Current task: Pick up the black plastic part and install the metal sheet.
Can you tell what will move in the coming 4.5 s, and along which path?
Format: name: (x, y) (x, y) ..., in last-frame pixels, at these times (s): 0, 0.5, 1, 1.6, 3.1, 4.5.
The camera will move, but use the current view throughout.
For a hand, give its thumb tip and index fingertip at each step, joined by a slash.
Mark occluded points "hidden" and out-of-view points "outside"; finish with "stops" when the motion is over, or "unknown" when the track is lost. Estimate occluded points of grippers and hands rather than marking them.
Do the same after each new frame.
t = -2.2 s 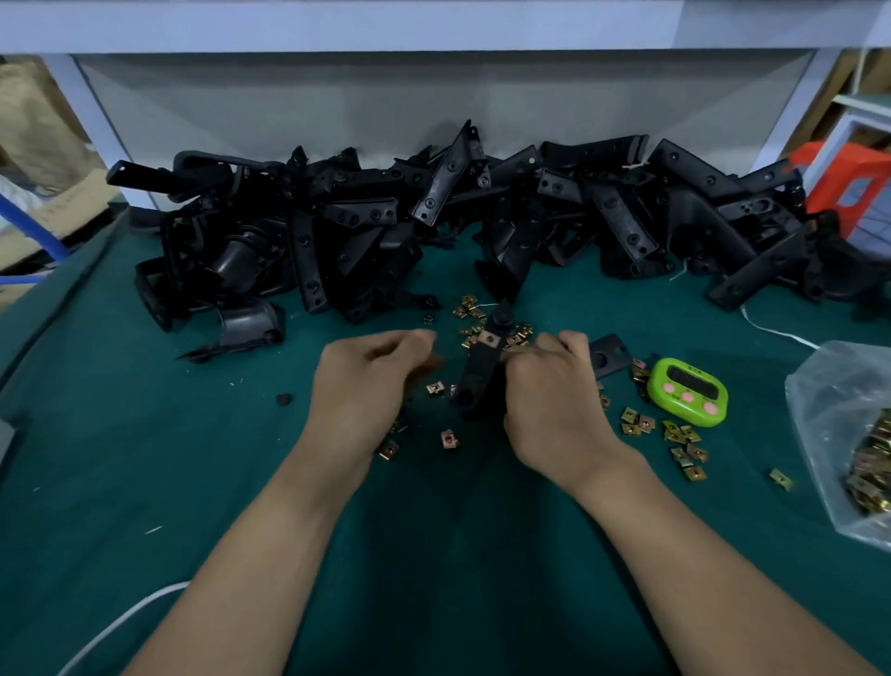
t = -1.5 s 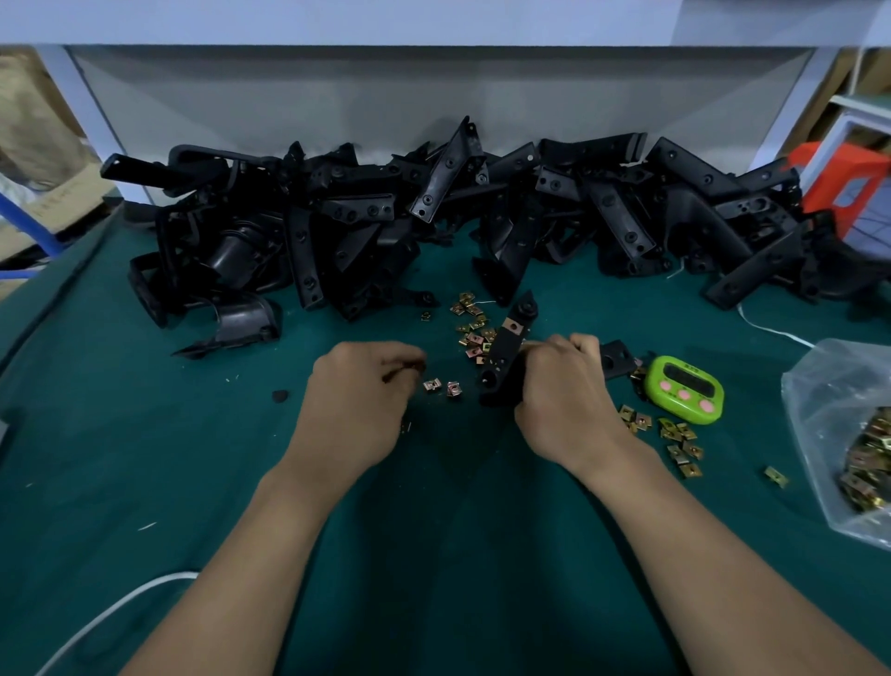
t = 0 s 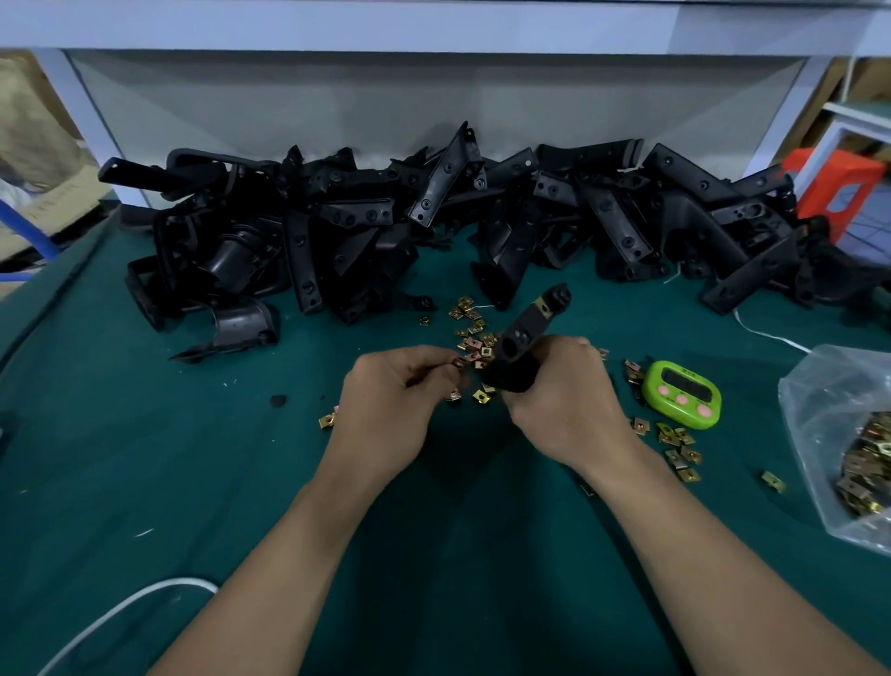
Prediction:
black plastic bracket: (526, 342) (508, 362) (500, 365) (499, 368) (507, 368) (485, 355)
brass metal clip: (542, 307) (504, 335) (496, 341) (495, 347) (503, 362) (491, 330)
brass metal clip: (458, 362) (469, 384) (476, 383) (475, 388) hidden (466, 375)
left hand: (451, 370)/(473, 363) (469, 379)/(472, 387) (470, 381)/(468, 362) (470, 380)/(470, 370) (503, 402)/(520, 387) (502, 377)/(491, 314)
right hand: (514, 382)/(521, 397) (540, 399)/(517, 390) (541, 396)/(520, 396) (543, 389)/(521, 393) (530, 400)/(532, 401) (521, 398)/(529, 396)

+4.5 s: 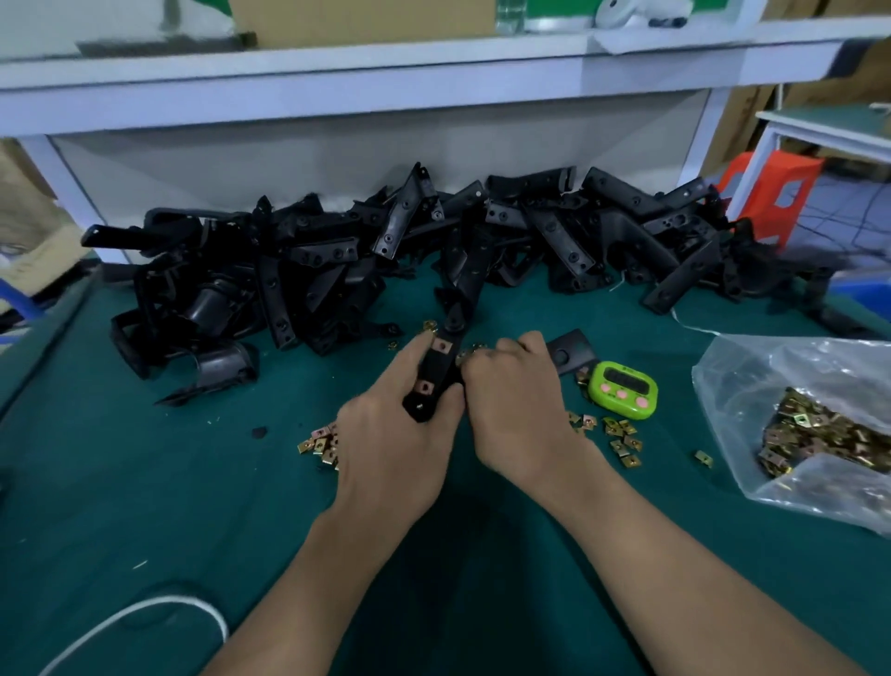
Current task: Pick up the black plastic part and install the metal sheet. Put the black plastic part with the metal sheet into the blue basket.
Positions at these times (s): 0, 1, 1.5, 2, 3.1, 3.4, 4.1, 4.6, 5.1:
black plastic bracket: (466, 283) (466, 283) (466, 283) (466, 283) (422, 371) (444, 370) (494, 406) (504, 376) (478, 394)
left hand: (453, 386)/(438, 332) outside (600, 268)/(607, 282) (407, 376)/(380, 348) (390, 370)/(398, 371) (372, 332)/(403, 353) (410, 381)/(408, 382) (395, 373)/(352, 345) (403, 401)/(430, 372)
right hand: (478, 404)/(480, 401) outside (692, 289)/(679, 273) (456, 266)/(492, 251) (469, 373)/(480, 280) (469, 372)/(452, 326) (452, 388)/(463, 405) (481, 382)/(498, 380) (464, 419)/(468, 405)

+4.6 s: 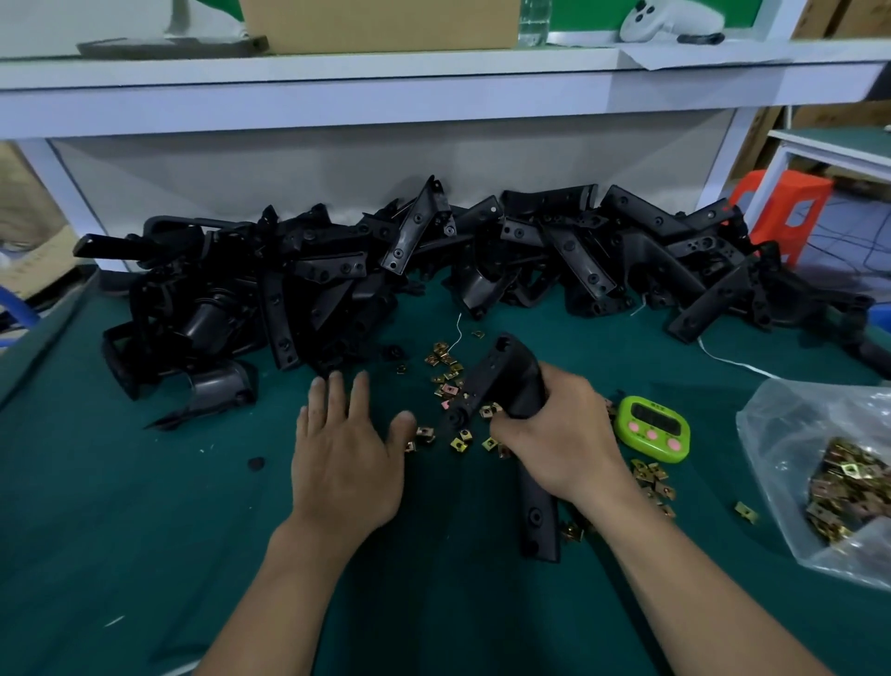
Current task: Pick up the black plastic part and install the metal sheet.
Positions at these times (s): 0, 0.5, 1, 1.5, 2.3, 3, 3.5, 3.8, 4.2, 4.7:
black plastic bracket: (521, 411) (492, 430) (543, 435) (509, 450) (489, 426) (511, 407) (512, 403) stops
left hand: (404, 407)/(358, 373) (412, 437)/(441, 406) (455, 450)/(460, 437) (399, 386)/(417, 396) (445, 404)/(450, 390) (435, 416)/(435, 417) (448, 432)/(455, 424) (484, 458)/(479, 452) (448, 446)/(461, 448) (504, 478)/(499, 465)
right hand: (498, 421)/(517, 420) (480, 462)/(484, 446) (518, 422)/(501, 407) (494, 462)/(481, 392) (500, 422)/(480, 387) (525, 416)/(512, 386) (522, 418)/(518, 393) (517, 419)/(516, 398) (519, 416)/(523, 406) (513, 414)/(517, 397)

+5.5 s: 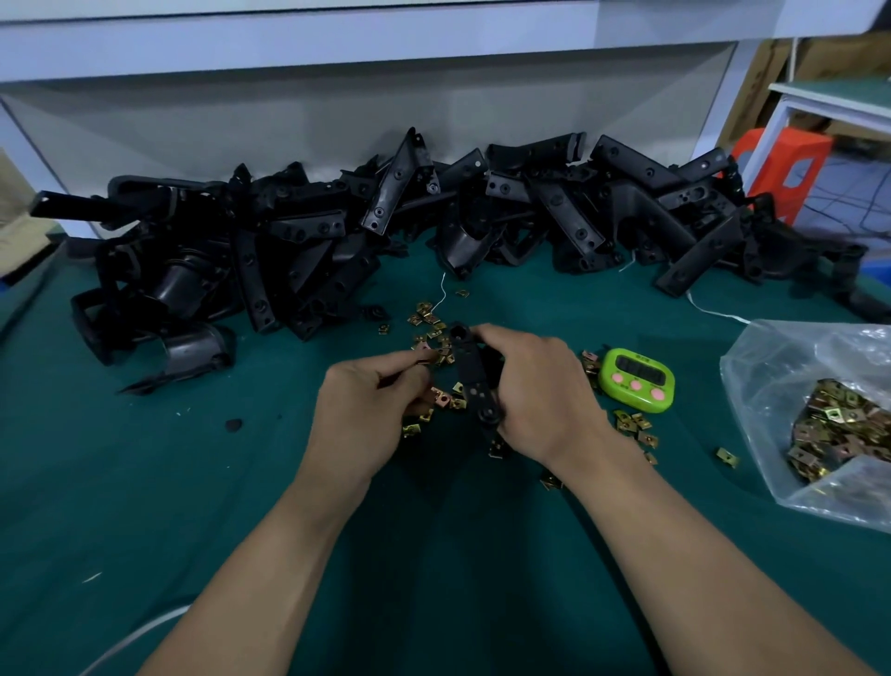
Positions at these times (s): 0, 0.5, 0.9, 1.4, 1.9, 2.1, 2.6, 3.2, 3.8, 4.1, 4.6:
black plastic bracket: (477, 376) (473, 377) (470, 379) (471, 383) (447, 398) (447, 405) (524, 348) (512, 356) (500, 351) (509, 371) (507, 358)
brass metal clip: (426, 362) (437, 359) (439, 364) (439, 373) (421, 379) (428, 380) (514, 321) (500, 330) stops
brass metal clip: hidden hidden hidden hidden hidden hidden hidden (456, 404) (452, 399) (450, 396) (426, 346)
left hand: (421, 370)/(441, 354) (433, 361)/(447, 372) (446, 380)/(442, 352) (444, 386)/(442, 369) (426, 398)/(432, 365) (429, 400)/(433, 364) (504, 441)/(510, 427) (462, 408)/(463, 416) (473, 408)/(455, 422) (474, 408)/(453, 418) (424, 347)/(436, 342)
right hand: (479, 387)/(460, 350) (483, 385)/(455, 347) (462, 377)/(449, 342) (468, 378)/(444, 338) (453, 382)/(434, 350) (443, 380)/(427, 353) (565, 354)/(525, 313) (540, 366)/(510, 334) (467, 369)/(470, 366) (459, 386)/(458, 375) (479, 374)/(491, 350)

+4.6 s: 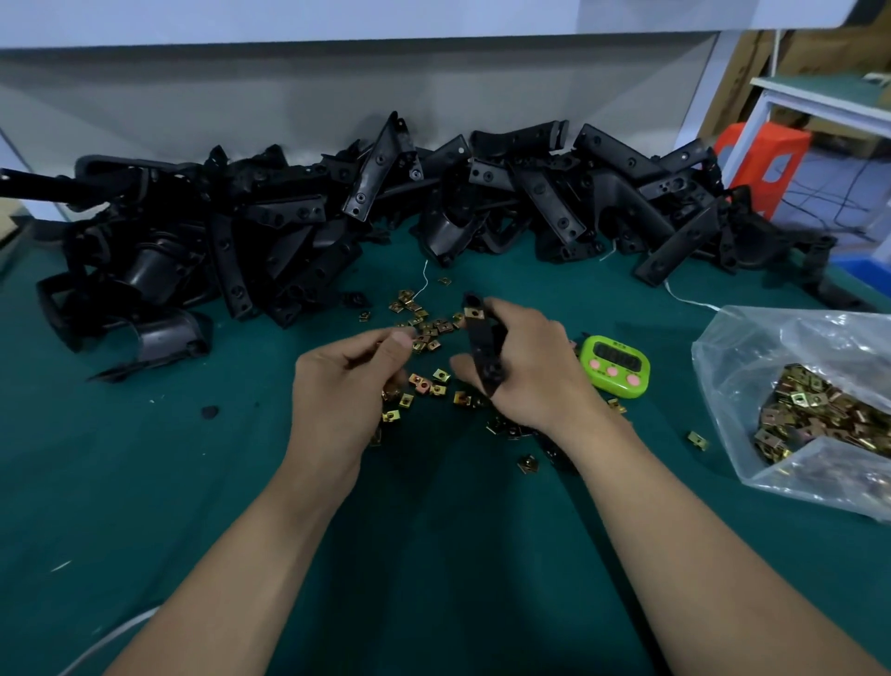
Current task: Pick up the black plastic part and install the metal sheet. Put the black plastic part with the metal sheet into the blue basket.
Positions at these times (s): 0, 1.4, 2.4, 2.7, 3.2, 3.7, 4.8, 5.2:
black plastic bracket: (486, 344) (476, 349) (467, 359) (459, 355) (452, 356) (460, 329) outside hidden
brass metal clip: (473, 314) (465, 322) (453, 334) (444, 328) (440, 333) (424, 302) hidden hidden
brass metal clip: (405, 332) (457, 372) (454, 386) (442, 377) (457, 377) hidden hidden hidden
left hand: (402, 332)/(415, 327) (455, 377)/(453, 359) (460, 394)/(450, 375) (439, 384)/(408, 371) (454, 383)/(420, 378) (425, 344)/(439, 330) outside (770, 199)/(799, 185)
right hand: (458, 360)/(470, 336) (492, 364)/(476, 319) (476, 357)/(460, 318) (478, 348)/(461, 305) (466, 356)/(462, 313) (462, 364)/(466, 268) outside outside/(880, 240)

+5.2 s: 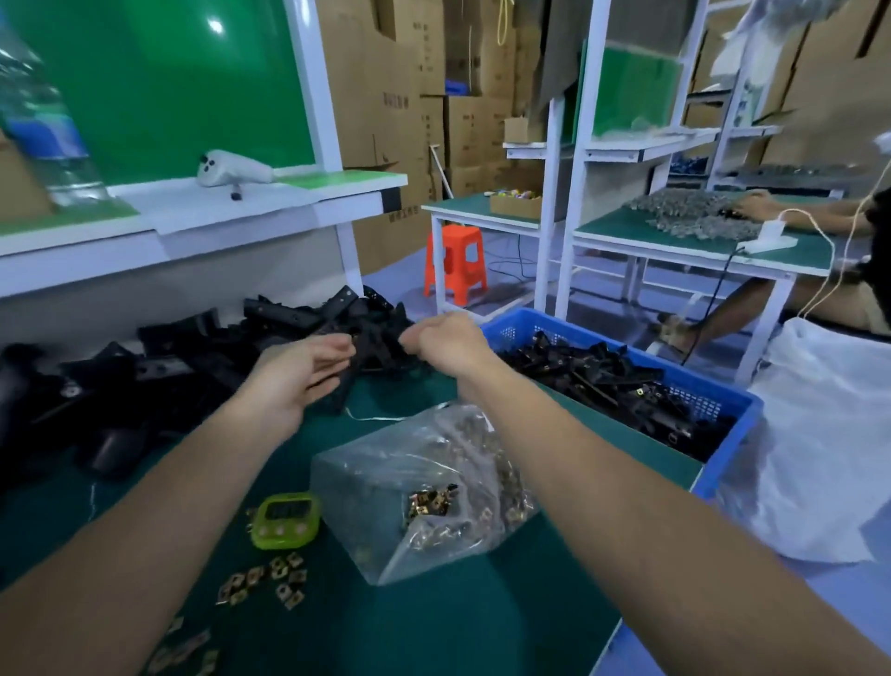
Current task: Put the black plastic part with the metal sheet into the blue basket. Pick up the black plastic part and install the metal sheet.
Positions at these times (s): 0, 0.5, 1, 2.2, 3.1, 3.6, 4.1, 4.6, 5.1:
black plastic bracket: (114, 446) (114, 446) (114, 446) (83, 573) outside outside outside outside (57, 578)
brass metal clip: hidden hidden hidden outside outside outside (10, 657) outside hidden
left hand: (338, 355)/(351, 341) outside outside outside outside/(3, 675) outside outside outside outside
right hand: (415, 351)/(416, 357) (132, 466)/(169, 429) (44, 487)/(105, 424) (102, 582)/(125, 597) outside (34, 667)/outside (28, 642)/outside (10, 640)/outside (110, 599)/(114, 566)

